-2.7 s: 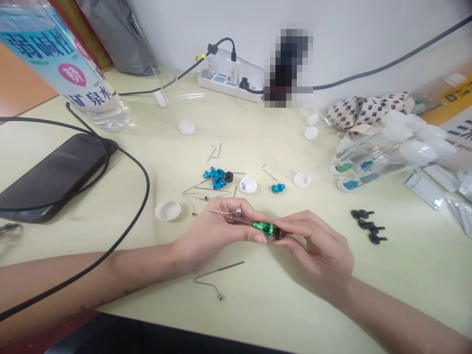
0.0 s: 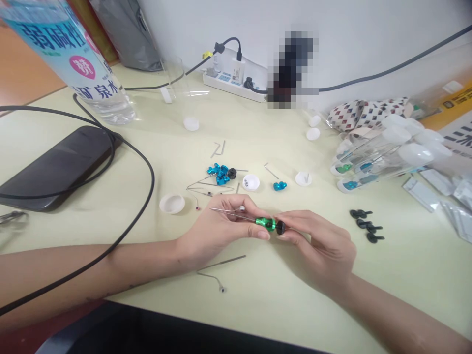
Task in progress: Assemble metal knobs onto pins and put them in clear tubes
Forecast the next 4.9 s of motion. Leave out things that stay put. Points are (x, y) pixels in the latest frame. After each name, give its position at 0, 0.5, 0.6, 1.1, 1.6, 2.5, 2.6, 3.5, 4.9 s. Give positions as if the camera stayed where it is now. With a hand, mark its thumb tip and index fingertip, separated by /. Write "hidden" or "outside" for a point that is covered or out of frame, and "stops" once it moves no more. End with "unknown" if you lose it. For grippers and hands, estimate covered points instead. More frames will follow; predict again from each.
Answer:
green metal pin assembly with black knob: (265, 223) (265, 219) (265, 221) (265, 223) (263, 217) (262, 213) (263, 216) (263, 215) (263, 219)
left hand: (272, 235)/(266, 223) (270, 230)/(267, 218) (271, 232)/(266, 219) (272, 236)/(268, 222) (269, 227)/(266, 216) (268, 223)/(263, 212) (269, 225)/(265, 215) (269, 224)/(263, 214) (272, 229)/(266, 217)
right hand: (285, 234)/(279, 223) (283, 232)/(281, 216) (284, 232)/(279, 219) (283, 234)/(278, 223) (283, 230)/(281, 220) (281, 227)/(283, 210) (281, 227)/(279, 219) (280, 225)/(279, 212) (279, 227)/(278, 225)

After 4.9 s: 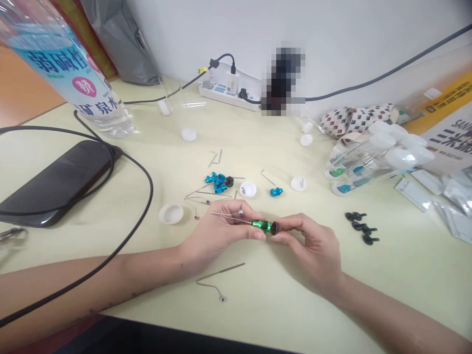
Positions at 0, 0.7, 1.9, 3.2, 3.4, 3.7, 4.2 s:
right hand: (277, 232)/(275, 230) (278, 232)/(274, 229) (278, 231)/(273, 223) (277, 233)/(276, 218) (279, 232)/(275, 222) (280, 233)/(275, 227) (278, 234)/(275, 230)

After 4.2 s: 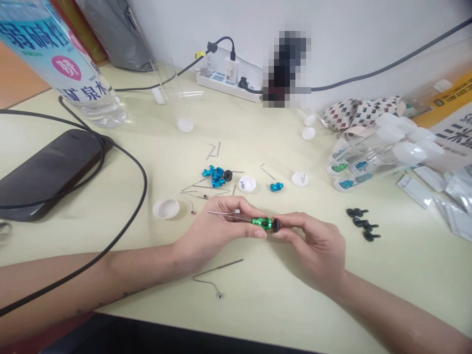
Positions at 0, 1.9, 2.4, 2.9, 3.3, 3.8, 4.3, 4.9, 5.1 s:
green metal pin assembly with black knob: (262, 222) (259, 219) (260, 218) (258, 216) (259, 213) (261, 218) stops
left hand: (268, 234)/(264, 222) (268, 229)/(261, 218) (268, 227)/(261, 217) (265, 226)/(260, 214) (264, 221)/(258, 212) (267, 229)/(264, 215) stops

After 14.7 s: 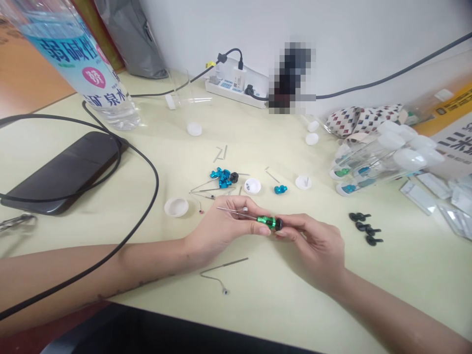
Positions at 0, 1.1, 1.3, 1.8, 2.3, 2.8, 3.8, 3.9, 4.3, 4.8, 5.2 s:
left hand: (274, 231)/(270, 220) (272, 228)/(268, 216) (273, 230)/(269, 218) (272, 226)/(267, 215) (272, 228)/(268, 217) (273, 229)/(269, 218) (274, 230)/(269, 220) (274, 230)/(269, 220) (274, 227)/(269, 216) (273, 228)/(266, 218) (270, 222)/(264, 211)
right hand: (282, 230)/(276, 224) (282, 228)/(279, 217) (282, 228)/(278, 224) (281, 230)/(280, 214) (281, 228)/(276, 219) (283, 230)/(278, 221) (283, 230)/(278, 222) (283, 229)/(277, 222) (281, 230)/(279, 214) (282, 229)/(277, 220) (294, 236)/(295, 216)

